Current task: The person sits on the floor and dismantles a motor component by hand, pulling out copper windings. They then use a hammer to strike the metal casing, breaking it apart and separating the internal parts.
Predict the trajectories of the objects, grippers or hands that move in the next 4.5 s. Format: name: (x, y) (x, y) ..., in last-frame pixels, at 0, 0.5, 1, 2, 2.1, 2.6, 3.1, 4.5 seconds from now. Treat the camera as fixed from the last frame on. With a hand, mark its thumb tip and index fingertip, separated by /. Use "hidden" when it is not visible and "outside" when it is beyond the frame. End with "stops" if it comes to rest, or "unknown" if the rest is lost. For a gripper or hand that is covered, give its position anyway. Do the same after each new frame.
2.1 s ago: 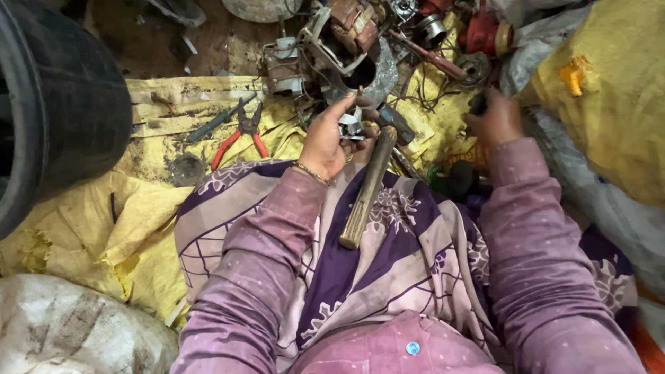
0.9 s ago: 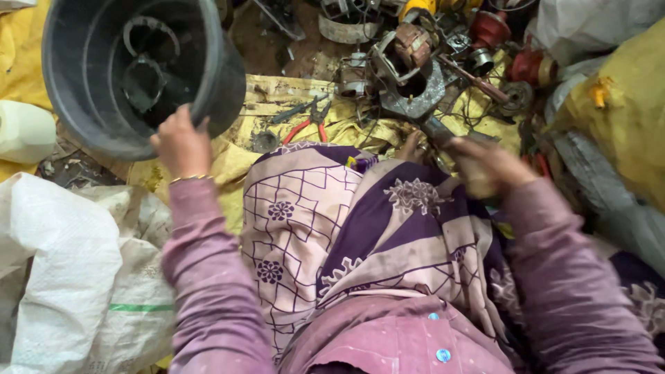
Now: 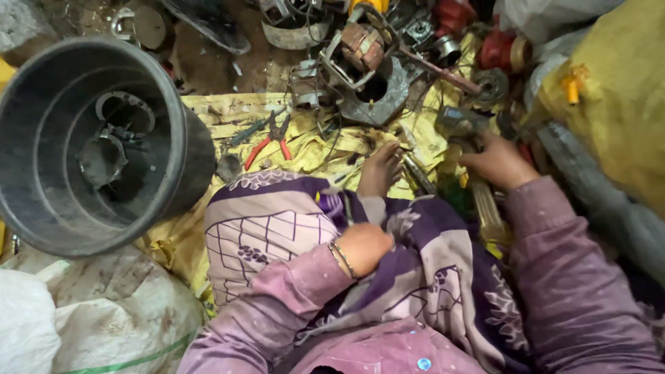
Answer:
wooden-handled hammer: (476, 171) (458, 166) (461, 165) (455, 168) (453, 169) (459, 154) (490, 86) (523, 111)
copper-wound motor in metal casing: (356, 50) (356, 50) (356, 50) (351, 50) (354, 50) (364, 83) (361, 81) (366, 77)
left hand: (379, 250)/(376, 250) (343, 155)/(342, 158) (332, 136)/(326, 132) (367, 82)/(320, 23) (369, 78)/(334, 22) (363, 121)/(327, 62) (368, 115)/(330, 62) (379, 109)/(336, 61)
right hand: (457, 157)/(466, 136) (440, 158)/(451, 127) (443, 163)/(453, 133) (444, 165)/(447, 133) (444, 164)/(448, 132) (452, 134)/(456, 132) (468, 135)/(501, 86) (447, 116)/(460, 100)

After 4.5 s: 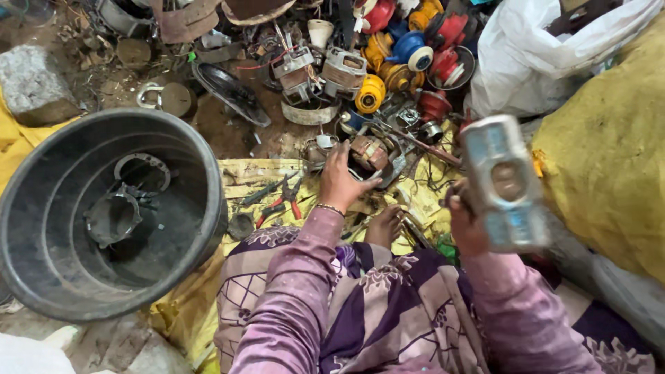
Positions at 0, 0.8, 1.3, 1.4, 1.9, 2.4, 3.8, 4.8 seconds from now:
wooden-handled hammer: (497, 189) (419, 157) (466, 218) (460, 222) (458, 220) (457, 220) (455, 221) (451, 220)
copper-wound motor in metal casing: (368, 154) (369, 158) (372, 150) (369, 151) (369, 155) (368, 155) (403, 137) (398, 113)
left hand: (378, 180)/(343, 139) (379, 185)/(351, 140) (383, 172)/(351, 133) (381, 172)/(348, 135) (382, 176)/(353, 135) (378, 178)/(373, 134) (397, 175)/(374, 135) (374, 160)/(350, 143)
right hand: (443, 189)/(450, 178) (419, 185)/(432, 188) (453, 205)/(452, 214) (450, 210)/(449, 222) (445, 208)/(444, 220) (443, 211)/(444, 223) (440, 214)/(440, 221) (435, 214)/(435, 222)

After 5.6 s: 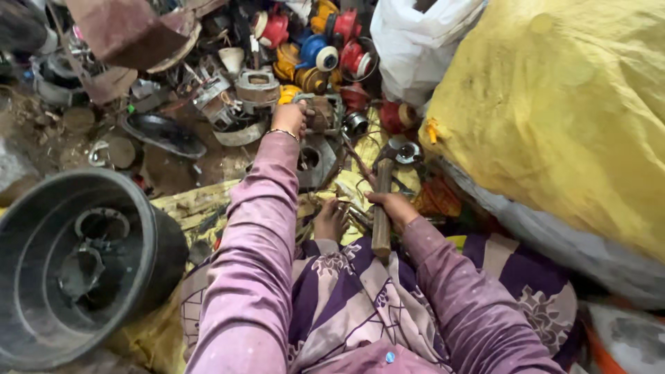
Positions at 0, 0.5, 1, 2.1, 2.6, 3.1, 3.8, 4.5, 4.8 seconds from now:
wooden-handled hammer: (383, 199) (380, 197) (392, 193) (332, 139) (352, 153) (408, 104) (387, 134) (363, 151) (388, 156)
copper-wound motor in metal casing: (318, 112) (285, 160) (296, 154) (306, 153) (308, 152) (309, 148) (311, 143) (307, 143) (306, 148)
left hand: (306, 96)/(307, 108) (289, 193)/(295, 195) (309, 195)/(310, 197) (319, 186)/(320, 190) (318, 188)/(319, 188) (323, 193)/(326, 190) (323, 186)/(324, 185) (317, 192)/(318, 191) (320, 192)/(318, 193)
right hand: (366, 192)/(369, 199) (365, 195)/(367, 199) (380, 185)/(385, 196) (332, 175)/(342, 173) (351, 175)/(368, 175) (389, 99)/(380, 96) (387, 124)/(389, 151) (352, 148)/(364, 172) (399, 147)/(399, 179)

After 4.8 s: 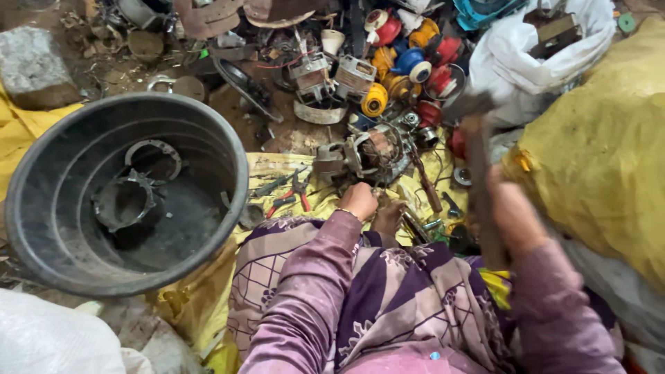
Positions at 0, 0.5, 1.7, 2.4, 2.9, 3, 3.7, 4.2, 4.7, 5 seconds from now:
wooden-handled hammer: (480, 177) (491, 117) (433, 169) (449, 146) (491, 147) (574, 127) (482, 180) (414, 180) (584, 165) (478, 167)
right hand: (500, 170)/(480, 200) (434, 158)/(441, 181) (429, 166)/(427, 193) (429, 180)/(433, 202) (488, 175)/(475, 196) (532, 172)/(513, 184) (476, 193)/(475, 209) (418, 203)/(433, 203) (525, 189)/(508, 176) (438, 186)/(448, 173)

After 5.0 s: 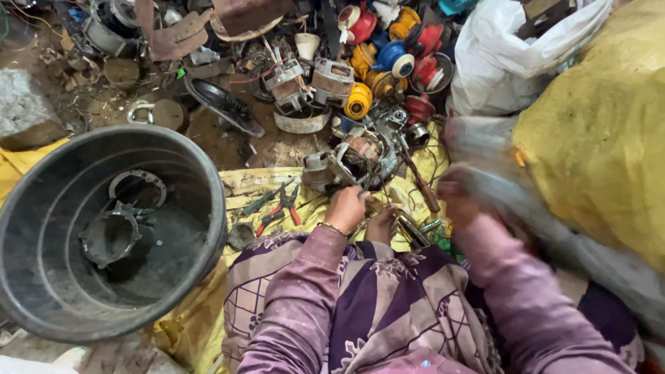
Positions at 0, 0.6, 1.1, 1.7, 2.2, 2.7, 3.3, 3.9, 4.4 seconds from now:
wooden-handled hammer: (473, 166) (469, 204) (415, 204) stops
small broken casing fragments: hidden hidden hidden (316, 163) (316, 187) (319, 183) (318, 185) (323, 183) (325, 179)
left hand: (367, 191)/(362, 194) (352, 183)/(342, 187) (320, 168)/(326, 173) (315, 161)/(323, 163) (301, 166)/(312, 170) (308, 163)/(319, 166) (307, 166)/(320, 171) (314, 161)/(323, 163) (313, 159)/(328, 161)
right hand: (434, 186)/(445, 170) (453, 214)/(463, 217) (406, 129)/(405, 118) (389, 102)/(392, 90) (375, 123)/(382, 112) (397, 99)/(399, 91) (399, 110)/(400, 104) (424, 103)/(421, 88) (374, 113)/(380, 105)

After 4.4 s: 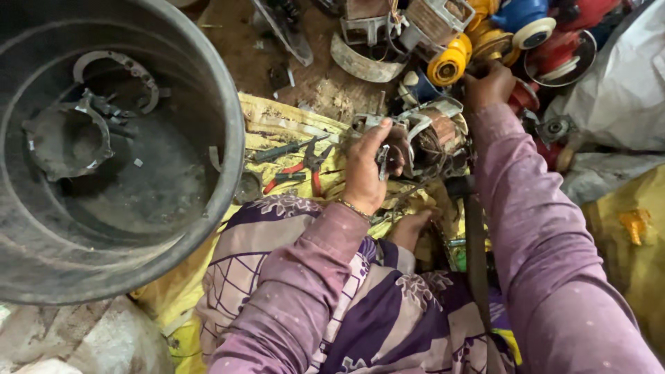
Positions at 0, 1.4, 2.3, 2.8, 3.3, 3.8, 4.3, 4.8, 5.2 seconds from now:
copper-wound motor in metal casing: (432, 135) (454, 151) (452, 148) (473, 164) (479, 168) (473, 159) (475, 163) (496, 181) (483, 179)
small broken casing fragments: (383, 159) (400, 145) (402, 148) (401, 143) (406, 145) (436, 175) (430, 166) (456, 205) (406, 169)
left hand: (379, 125)/(397, 135) (389, 121)/(401, 126) (409, 127)/(411, 133) (406, 123)/(410, 133) (410, 128)/(412, 141) (443, 183)/(430, 179) (440, 175)/(428, 177) (456, 223)/(478, 199) (413, 176)/(420, 166)
right hand: (462, 72)/(475, 63) (433, 171)/(463, 124) (448, 191)/(436, 191) (574, 138)/(563, 171) (422, 178)/(433, 181) (403, 237)/(429, 202) (464, 192)/(473, 182) (511, 205)/(500, 199) (449, 226)/(462, 212)

